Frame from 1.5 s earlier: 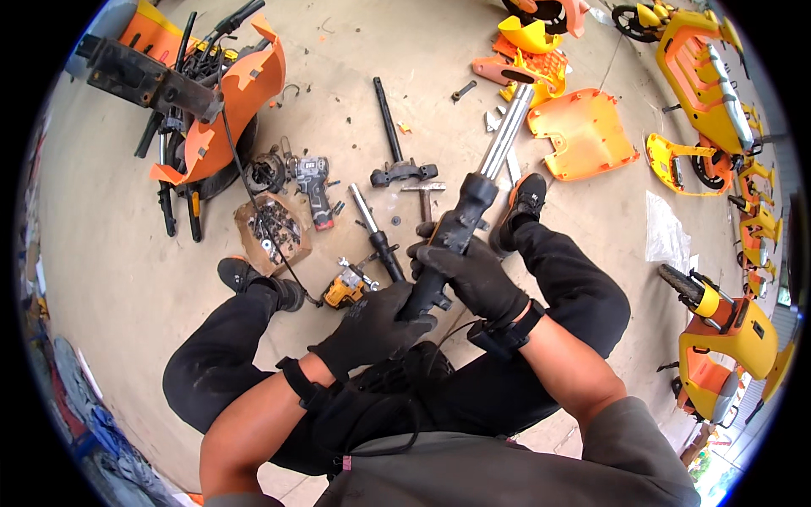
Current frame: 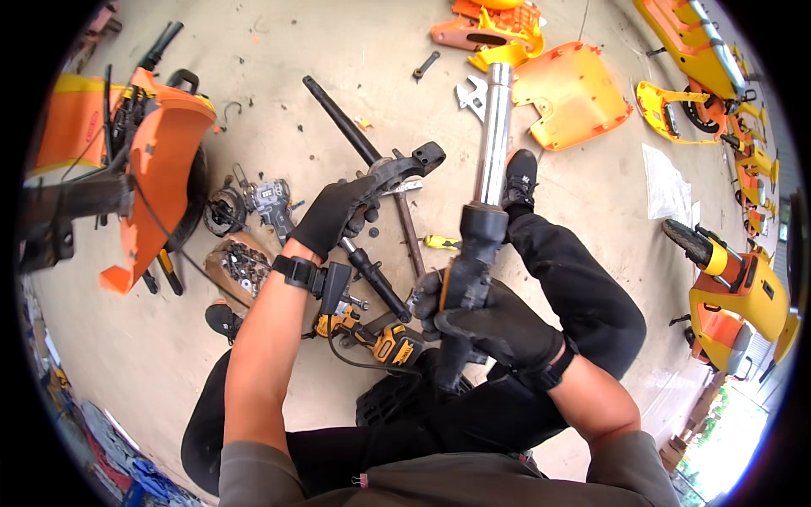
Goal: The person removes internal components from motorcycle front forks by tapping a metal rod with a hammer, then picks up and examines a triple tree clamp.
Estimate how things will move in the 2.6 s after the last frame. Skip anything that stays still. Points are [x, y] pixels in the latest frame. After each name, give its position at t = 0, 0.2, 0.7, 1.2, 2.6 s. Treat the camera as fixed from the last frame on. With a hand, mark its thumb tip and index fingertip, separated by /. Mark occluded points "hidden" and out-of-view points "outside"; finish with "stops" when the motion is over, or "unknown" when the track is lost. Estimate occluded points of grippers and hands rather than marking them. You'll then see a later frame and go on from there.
black fork leg with chrome tube: [482, 231] [486, 252] [541, 256] [516, 239] [491, 224]
black triple tree clamp with steering stem: [379, 166] [392, 174] [411, 317] [371, 289] [361, 295]
left hand: [369, 178]/[378, 205] [371, 185]/[378, 219] [354, 321]/[373, 327] [383, 276]/[387, 294] [357, 285]/[357, 289]
right hand: [446, 317]/[424, 287] [445, 352]/[421, 309] [496, 351]/[509, 301] [488, 314]/[485, 277] [474, 253]/[464, 248]

